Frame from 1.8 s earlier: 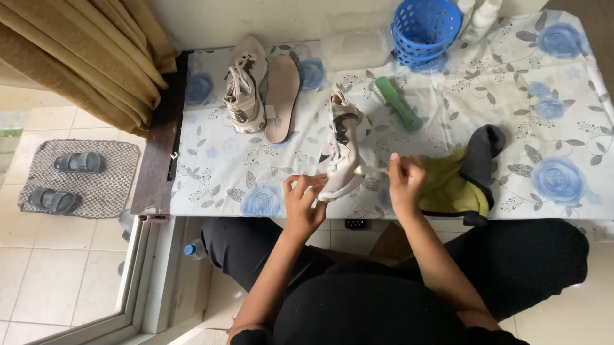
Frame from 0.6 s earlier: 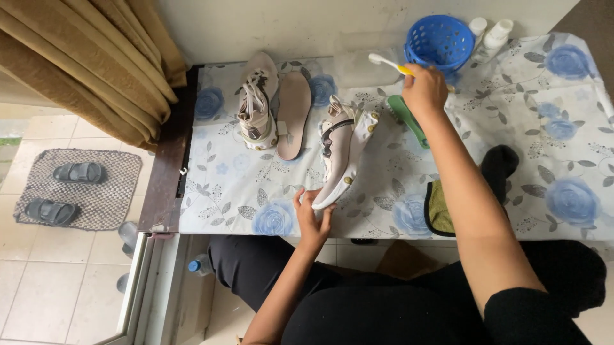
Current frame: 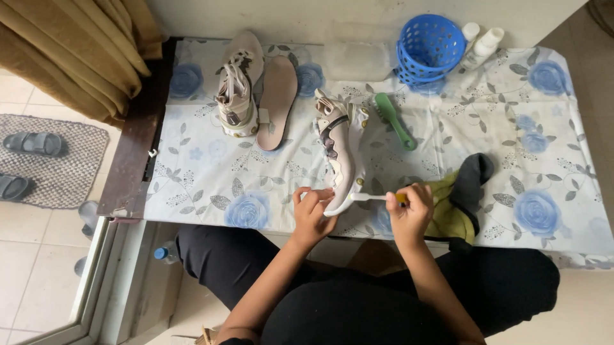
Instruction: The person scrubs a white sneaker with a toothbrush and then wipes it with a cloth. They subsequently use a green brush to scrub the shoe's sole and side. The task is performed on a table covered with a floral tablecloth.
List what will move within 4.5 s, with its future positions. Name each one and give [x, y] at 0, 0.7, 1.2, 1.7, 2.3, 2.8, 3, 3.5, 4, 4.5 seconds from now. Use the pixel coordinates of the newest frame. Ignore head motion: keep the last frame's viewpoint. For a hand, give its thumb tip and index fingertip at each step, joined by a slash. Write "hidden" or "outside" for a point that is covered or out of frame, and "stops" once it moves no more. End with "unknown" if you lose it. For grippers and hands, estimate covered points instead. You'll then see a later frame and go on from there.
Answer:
white and beige sneaker: [342, 149] [339, 149] [340, 149] [346, 154] [349, 155] [347, 154] [349, 154] [357, 155] [360, 159] [358, 162]
yellow and white toothbrush: [391, 197] [400, 185] [373, 210] [399, 195] [403, 200] [385, 218] [386, 218] [416, 219] [408, 223] [398, 227]
left hand: [340, 204]/[334, 202] [332, 203]/[329, 201] [335, 206]/[331, 201] [343, 212]/[340, 204] [345, 215]/[341, 204] [343, 212]/[340, 204] [345, 213]/[341, 205] [356, 209]/[352, 205] [364, 212]/[361, 211] [362, 211]/[358, 212]
right hand: [386, 193]/[396, 202] [393, 181]/[406, 193] [368, 206]/[384, 211] [390, 189]/[402, 198] [400, 195]/[407, 207] [380, 216]/[396, 220] [380, 217]/[396, 220] [411, 217]/[424, 224] [403, 220]/[417, 225] [388, 224]/[409, 230]

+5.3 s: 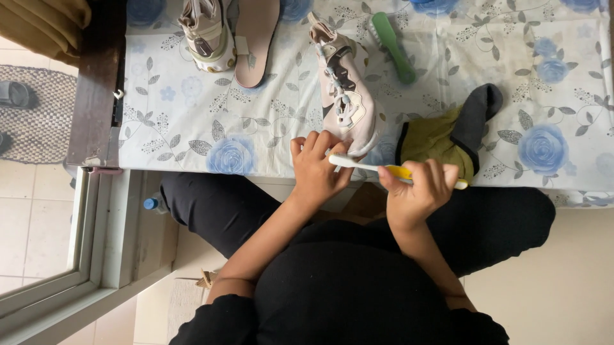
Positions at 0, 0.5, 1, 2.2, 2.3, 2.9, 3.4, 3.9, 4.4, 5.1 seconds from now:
white and beige sneaker: [343, 89] [344, 89] [334, 89] [322, 98] [323, 96] [325, 96] [317, 94] [306, 83] [313, 70] [339, 76]
yellow and white toothbrush: [393, 171] [401, 161] [378, 150] [364, 157] [387, 136] [385, 136] [405, 13] outside [380, 91] [388, 118]
left hand: [351, 151]/[349, 147] [350, 152]/[342, 149] [342, 152]/[328, 153] [311, 168]/[309, 167] [310, 169]/[309, 167] [314, 168]/[312, 167] [314, 157]/[299, 161] [296, 144]/[281, 141] [313, 133]/[296, 134] [339, 146]/[327, 146]
right hand: [377, 169]/[406, 175] [395, 161]/[417, 167] [382, 143]/[387, 153] [357, 155]/[378, 161] [375, 132]/[395, 145] [370, 140]/[389, 148] [403, 18]/[415, 19] outside [383, 77]/[388, 96] [388, 104]/[398, 124]

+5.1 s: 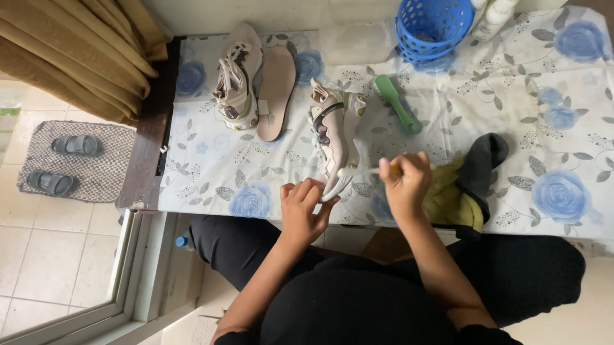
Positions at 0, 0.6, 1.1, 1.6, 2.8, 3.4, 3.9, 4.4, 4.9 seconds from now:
white and beige sneaker: [336, 136] [337, 141] [333, 145] [334, 145] [335, 150] [330, 152] [322, 144] [325, 134] [322, 135]
yellow and white toothbrush: [382, 170] [383, 179] [389, 166] [379, 186] [374, 195] [365, 196] [381, 173] [366, 180] [379, 166]
left hand: [338, 195]/[326, 195] [337, 199]/[327, 201] [338, 201]/[325, 206] [336, 203]/[326, 207] [336, 208]/[328, 212] [335, 206]/[329, 204] [332, 191]/[321, 197] [332, 189]/[318, 191] [323, 195]/[316, 194]
right hand: [380, 158]/[393, 175] [379, 165]/[393, 182] [390, 154]/[397, 177] [371, 174]/[389, 192] [365, 184]/[382, 200] [360, 186]/[376, 202] [381, 160]/[392, 181] [371, 166]/[383, 185] [382, 152]/[393, 176]

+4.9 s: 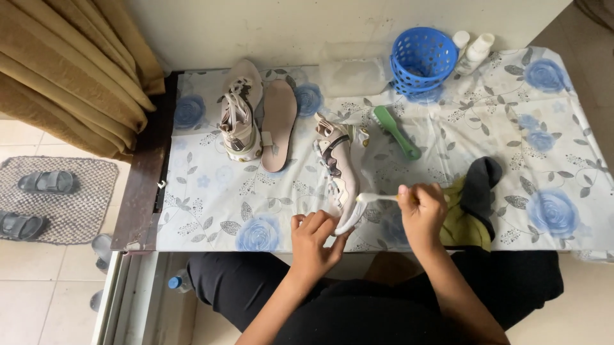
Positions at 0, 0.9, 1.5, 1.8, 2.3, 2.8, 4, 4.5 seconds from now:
white and beige sneaker: [342, 171] [342, 182] [343, 183] [342, 183] [338, 184] [341, 179] stops
yellow and white toothbrush: [398, 197] [394, 229] [394, 216] [391, 220] [401, 216] [395, 229] [391, 223] [404, 210]
left hand: [346, 229]/[340, 229] [346, 238]/[338, 237] [347, 246]/[335, 241] [349, 246]/[337, 241] [343, 243]/[331, 238] [348, 239]/[338, 236] [347, 244]/[337, 241] [342, 245]/[336, 241]
right hand: [401, 184]/[412, 207] [392, 217]/[403, 236] [389, 205]/[401, 222] [388, 207]/[399, 227] [400, 204]/[414, 226] [397, 214]/[406, 233] [391, 210]/[402, 227] [405, 198]/[418, 219]

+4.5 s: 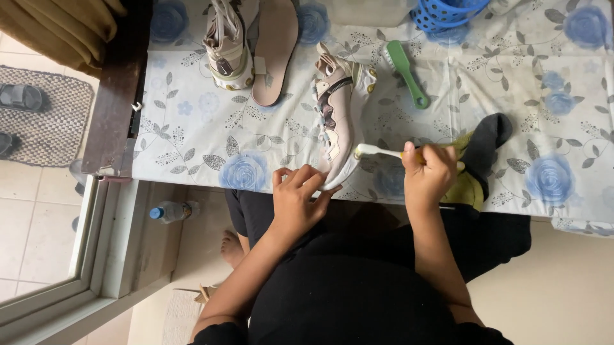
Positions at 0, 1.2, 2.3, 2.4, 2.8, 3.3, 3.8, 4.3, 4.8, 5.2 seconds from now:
yellow and white toothbrush: [406, 155] [400, 164] [401, 165] [398, 168] [398, 177] [406, 160] [389, 179] [386, 176] [401, 161] [387, 176]
right hand: [410, 142]/[419, 167] [403, 150]/[411, 174] [402, 152]/[407, 174] [401, 153]/[406, 176] [406, 161]/[407, 184] [409, 147]/[416, 171] [387, 165]/[398, 184] [387, 161]/[395, 184] [404, 147]/[408, 168] [389, 161]/[394, 182]

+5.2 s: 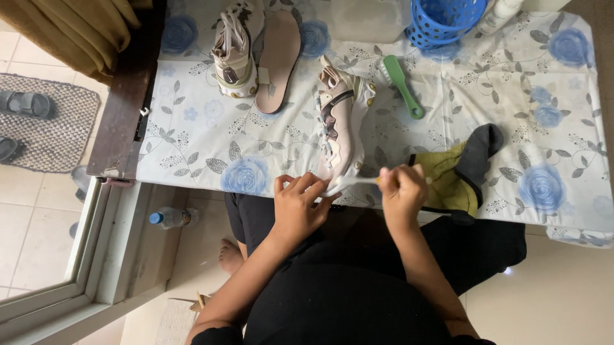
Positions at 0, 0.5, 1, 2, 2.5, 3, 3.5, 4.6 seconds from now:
white and beige sneaker: [343, 122] [343, 123] [342, 121] [339, 121] [340, 121] [342, 122] [341, 122] [356, 114]
yellow and white toothbrush: [383, 180] [395, 167] [377, 185] [393, 163] [390, 173] [372, 186] [387, 171] [407, 176]
left hand: [333, 192]/[329, 185] [333, 192]/[329, 184] [331, 191]/[327, 182] [332, 189]/[326, 182] [330, 189]/[325, 183] [327, 193]/[325, 185] [331, 191]/[326, 183] [357, 176]/[351, 165]
right hand: [385, 165]/[389, 186] [401, 154]/[403, 175] [380, 172]/[389, 190] [398, 149]/[399, 170] [391, 161]/[399, 182] [373, 173]/[383, 191] [392, 156]/[395, 177] [418, 164]/[417, 183]

